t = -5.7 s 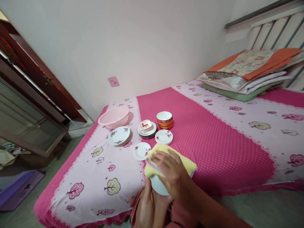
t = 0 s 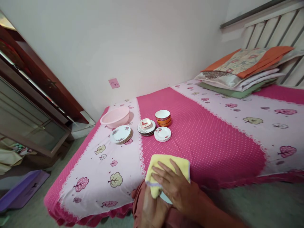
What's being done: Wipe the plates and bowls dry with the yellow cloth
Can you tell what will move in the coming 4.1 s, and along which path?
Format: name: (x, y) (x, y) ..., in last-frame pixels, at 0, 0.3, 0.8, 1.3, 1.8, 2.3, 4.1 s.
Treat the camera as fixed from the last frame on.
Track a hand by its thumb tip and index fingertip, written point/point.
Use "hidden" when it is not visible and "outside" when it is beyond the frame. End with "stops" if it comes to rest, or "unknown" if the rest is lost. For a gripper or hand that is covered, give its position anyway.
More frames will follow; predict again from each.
yellow cloth: (167, 172) (173, 170) (165, 165) (160, 177) (165, 152) (157, 158) (158, 157)
small white plate with red flowers: (156, 173) (156, 173) (164, 183) (161, 165) (153, 160) (158, 170) (157, 168)
right hand: (163, 184)/(150, 175) (170, 186)/(158, 177) (159, 177)/(150, 170) (155, 199)/(145, 185) (162, 164)/(152, 158) (150, 171)/(142, 163) (155, 168)/(149, 160)

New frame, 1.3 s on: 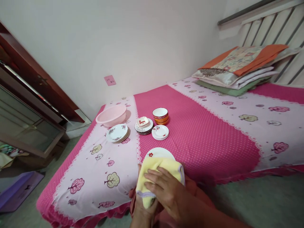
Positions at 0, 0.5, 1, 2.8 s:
yellow cloth: (158, 177) (163, 151) (155, 157) (156, 156)
small white plate with red flowers: (159, 165) (151, 160) (156, 169) (155, 168)
left hand: (147, 167)/(158, 161) (136, 157)/(143, 148) (143, 164)/(146, 154) (155, 171)/(156, 164)
right hand: (153, 200)/(143, 186) (160, 163)/(150, 158) (148, 171)/(139, 164) (153, 169)/(147, 160)

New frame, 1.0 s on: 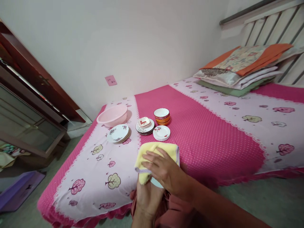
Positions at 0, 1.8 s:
left hand: (144, 166)/(147, 156) (157, 173)/(157, 166)
right hand: (150, 173)/(141, 165) (155, 171)/(149, 162)

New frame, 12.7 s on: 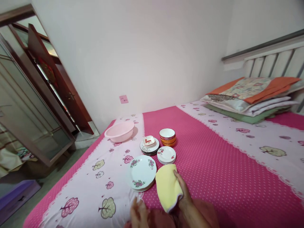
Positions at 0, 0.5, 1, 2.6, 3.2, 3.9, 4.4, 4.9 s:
yellow cloth: hidden (166, 188) (167, 197) (155, 193) (178, 193) (183, 185) (182, 185) (184, 188)

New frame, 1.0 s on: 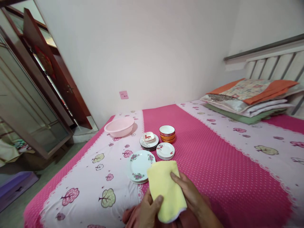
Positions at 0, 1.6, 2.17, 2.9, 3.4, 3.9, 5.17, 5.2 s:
yellow cloth: (166, 189) (155, 185) (177, 186) (181, 179) (179, 179) (181, 183) (182, 177) (182, 177)
right hand: (171, 172)/(166, 170) (176, 168)/(176, 157) (195, 161)/(196, 159) (206, 179)/(197, 169) (202, 175)/(193, 170) (207, 176)/(201, 173) (199, 165)/(203, 167) (200, 165)/(203, 168)

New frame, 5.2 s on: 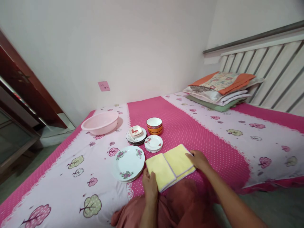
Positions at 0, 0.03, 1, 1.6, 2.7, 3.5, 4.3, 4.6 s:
yellow cloth: (170, 167) (170, 167) (172, 167) (172, 167) (184, 159) (183, 161) (183, 159) (165, 168)
right hand: (185, 153)/(188, 155) (185, 153)/(189, 155) (171, 166)/(169, 161) (174, 168)/(168, 158) (190, 160)/(190, 161) (173, 158)/(173, 150) (183, 150)/(182, 153) (167, 156)/(164, 156)

